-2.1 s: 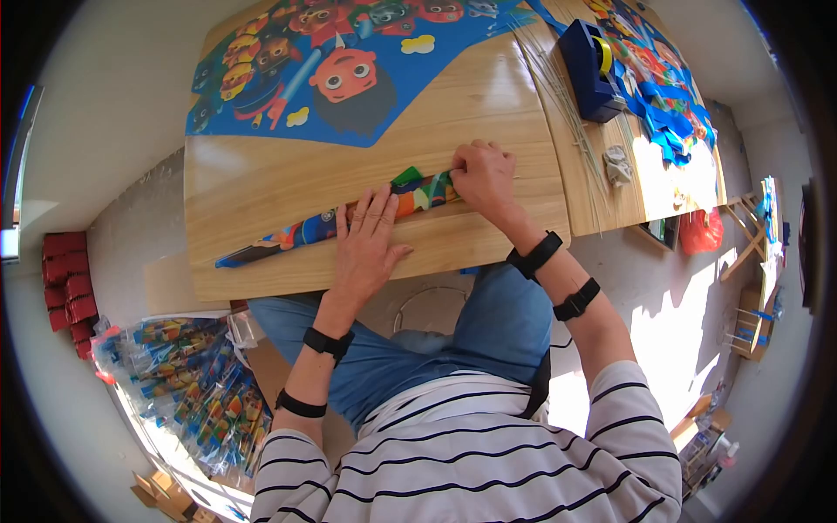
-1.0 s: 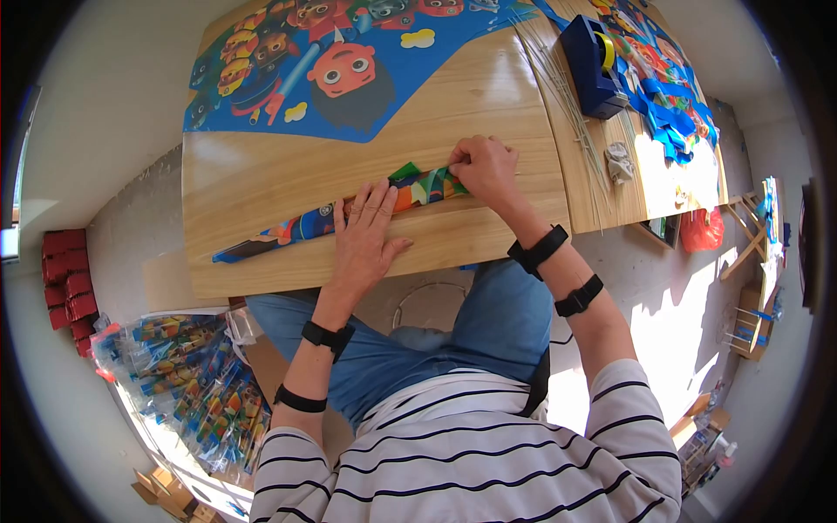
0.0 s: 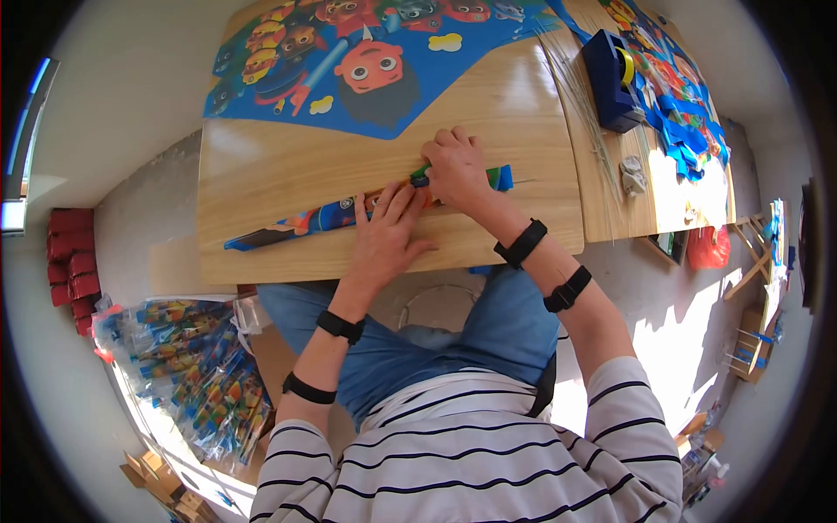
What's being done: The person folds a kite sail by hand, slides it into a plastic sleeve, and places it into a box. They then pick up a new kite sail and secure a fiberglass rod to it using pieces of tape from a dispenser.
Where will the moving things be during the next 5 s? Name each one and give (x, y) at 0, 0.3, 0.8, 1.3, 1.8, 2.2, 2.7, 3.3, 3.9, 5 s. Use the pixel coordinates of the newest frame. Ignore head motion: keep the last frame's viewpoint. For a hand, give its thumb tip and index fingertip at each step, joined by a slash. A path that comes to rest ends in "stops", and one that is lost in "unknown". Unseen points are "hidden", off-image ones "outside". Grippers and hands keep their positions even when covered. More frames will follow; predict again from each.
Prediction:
folded blue cartoon kite: (373, 204) (371, 204) (370, 203) (352, 207) (308, 202) (267, 236) (309, 203) (317, 185) (192, 232) (390, 241)
clear plastic sleeve: hidden hidden hidden hidden hidden hidden hidden (249, 310) (203, 335) (310, 353)
left hand: (430, 244)/(421, 193) (432, 245)/(420, 193) (423, 238)/(419, 192) (405, 242)/(396, 226) (377, 256)/(367, 244) (350, 292)/(337, 267) (248, 303)/(235, 302) (242, 314)/(235, 313) (180, 334)/(178, 333) (287, 325)/(279, 320)
right hand: (436, 171)/(431, 162) (431, 184)/(433, 180) (440, 206)/(436, 189) (433, 196)/(431, 188) (410, 253)/(395, 251) (364, 301)/(363, 286) (389, 268)/(387, 263) (375, 249)/(375, 246) (270, 294)/(265, 289) (578, 343)/(550, 317)

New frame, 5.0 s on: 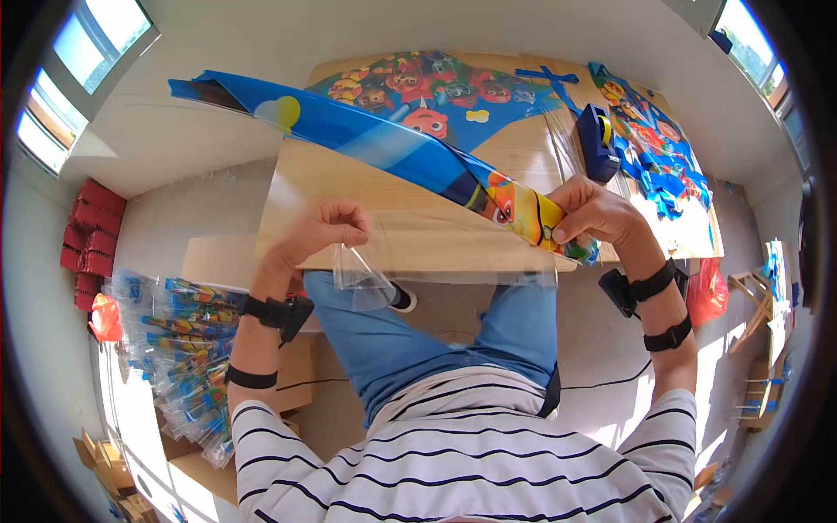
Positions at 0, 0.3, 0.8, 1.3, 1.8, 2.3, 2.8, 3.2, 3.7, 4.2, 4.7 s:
folded blue cartoon kite: (451, 174) (523, 126) (500, 100) (460, 211) (579, 270) (587, 317) (588, 328) (589, 329) (591, 330) (590, 329) (563, 321)
clear plastic sleeve: (373, 268) (339, 189) (429, 97) (429, 177) (445, 160) (442, 174) (439, 179) (438, 180) (438, 180) (440, 180) (448, 184)
left hand: (365, 240)/(360, 237) (365, 153)/(359, 149) (371, 66)/(369, 65) (359, 140)/(366, 134) (501, 210)/(492, 205) (485, 232)/(480, 223) (482, 230)/(479, 224) (480, 231)/(478, 225) (483, 230)/(478, 224) (479, 222)/(480, 217) (502, 236)/(503, 228)
right hand: (559, 239)/(540, 232) (583, 201)/(573, 195) (557, 168)/(560, 164) (523, 248)/(525, 245) (617, 326)/(612, 325) (638, 374)/(635, 371) (642, 382)/(640, 380) (643, 382)/(641, 379) (643, 380)/(641, 378) (643, 380)/(643, 378) (614, 368)/(611, 368)

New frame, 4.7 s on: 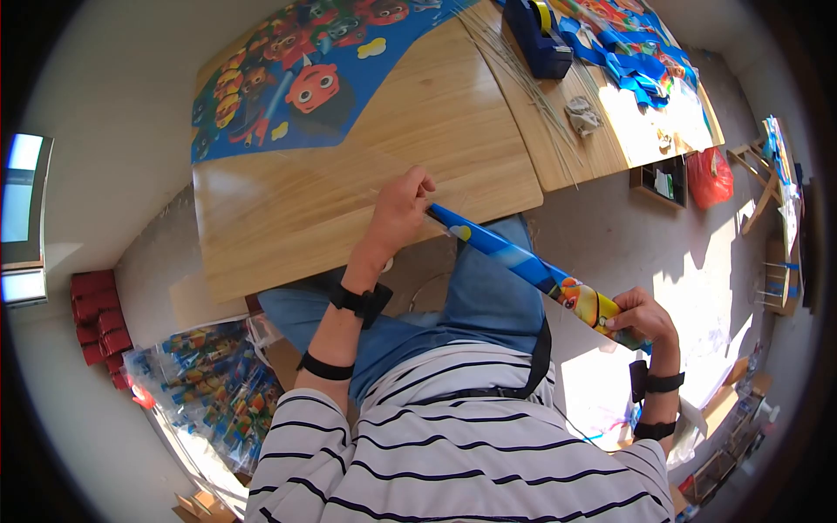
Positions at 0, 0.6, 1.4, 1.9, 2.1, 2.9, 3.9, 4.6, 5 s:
folded blue cartoon kite: (539, 273) (435, 214) (396, 200) (382, 183) (356, 157) (300, 129) (291, 134) stops
clear plastic sleeve: (337, 163) (358, 170) (362, 171) (364, 170) (352, 159) (305, 134) (294, 137) stops
left hand: (428, 200)/(426, 190) (479, 246)/(475, 235) (419, 212)/(417, 201) (416, 210)/(417, 198) (423, 219)/(423, 209) (338, 211)/(322, 194) (348, 210)/(348, 178) stops
right hand: (608, 326)/(606, 322) (509, 273)/(506, 272) (527, 303)/(518, 293) (536, 311)/(530, 305) (486, 281)/(486, 267) (377, 215)/(387, 216) (363, 232)/(355, 230) (365, 235)/(354, 230) (382, 263)/(374, 259)

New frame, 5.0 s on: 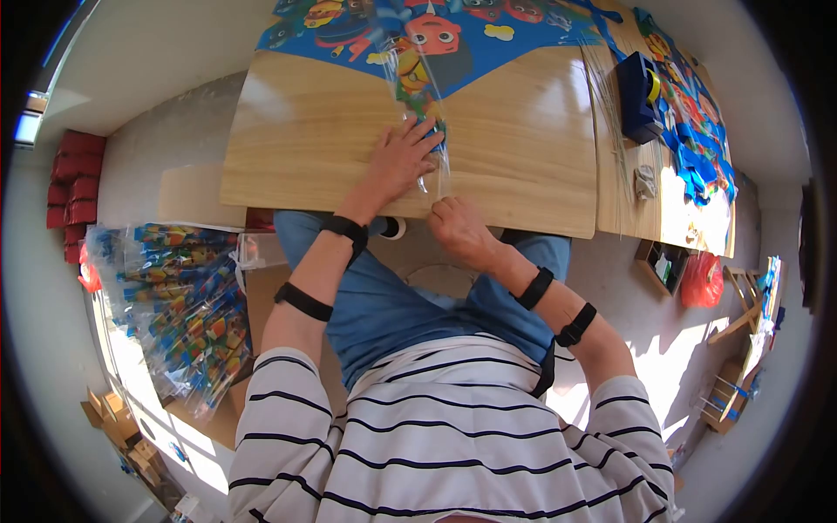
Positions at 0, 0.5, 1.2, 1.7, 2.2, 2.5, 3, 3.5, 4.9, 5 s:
left hand: (428, 167)/(439, 136) (422, 182)/(435, 151) (409, 212)/(410, 205) (405, 215)/(403, 196) (429, 258)/(432, 200) (420, 231)/(413, 183) (416, 212)/(407, 205) (421, 206)/(417, 203) (429, 226)/(436, 221) (417, 224)/(425, 219)
right hand: (441, 231)/(434, 224) (462, 267)/(460, 263) (461, 218)/(447, 194) (446, 191)/(449, 187) (442, 188)/(447, 181) (439, 188)/(447, 178) (449, 208)/(454, 197) (454, 187)/(451, 177) (434, 161)/(436, 157) (434, 161)/(436, 158)

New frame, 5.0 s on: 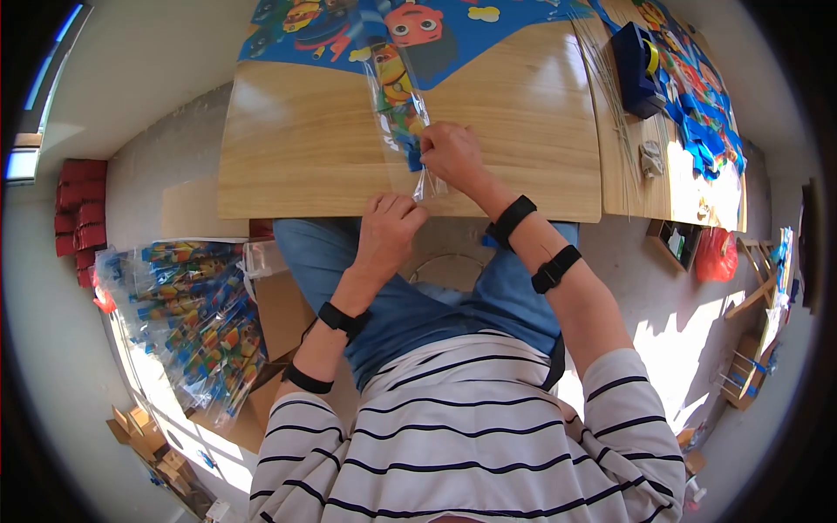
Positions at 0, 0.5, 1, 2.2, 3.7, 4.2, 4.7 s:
left hand: (413, 223)/(420, 217) (412, 217)/(418, 205) (406, 213)/(403, 181) (403, 219)/(392, 189) (433, 261)/(432, 208) (428, 254)/(429, 206) (430, 247)/(435, 199)
right hand: (427, 155)/(429, 151) (453, 216)/(436, 188) (445, 196)/(443, 191) (453, 193)/(453, 189) (450, 193)/(454, 189) (449, 194)/(454, 188) (464, 185)/(468, 173)

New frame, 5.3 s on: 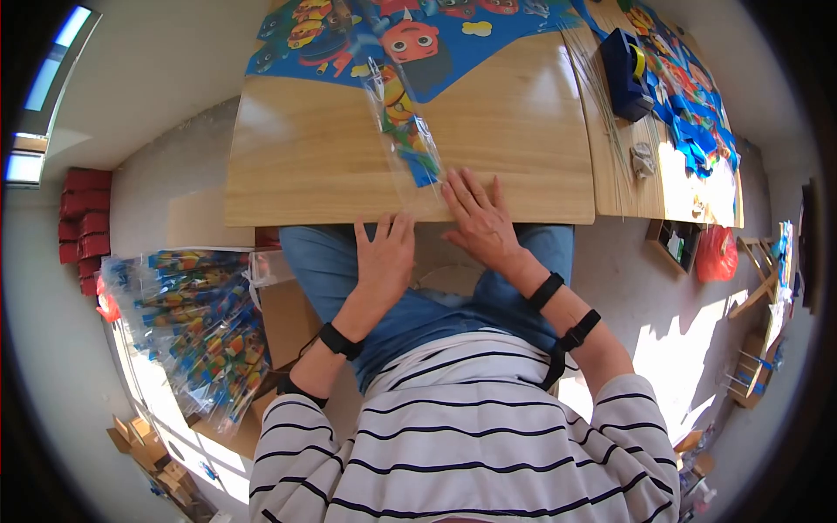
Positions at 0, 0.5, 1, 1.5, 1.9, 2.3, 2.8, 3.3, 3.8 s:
folded blue cartoon kite: (390, 89) (390, 90) (391, 92) (390, 93) (389, 97) (348, 125) (96, 301) (196, 353) (224, 347)
clear plastic sleeve: (391, 94) (391, 95) (393, 97) (392, 97) (389, 97) (348, 125) (91, 298) (196, 353) (224, 347)
left hand: (408, 260)/(410, 218) (417, 226)/(424, 207) (410, 217)/(406, 207) (419, 214)/(406, 208) (414, 225)/(421, 211) (387, 225)/(376, 178) (113, 319)/(105, 322) (180, 361)/(183, 367) (209, 340)/(214, 345)
right hand: (449, 238)/(447, 187) (451, 241)/(445, 188) (452, 245)/(448, 187) (445, 249)/(436, 195) (450, 221)/(437, 201) (455, 229)/(445, 219) (315, 417)/(294, 268) (369, 239)/(361, 222) (406, 224)/(412, 211)

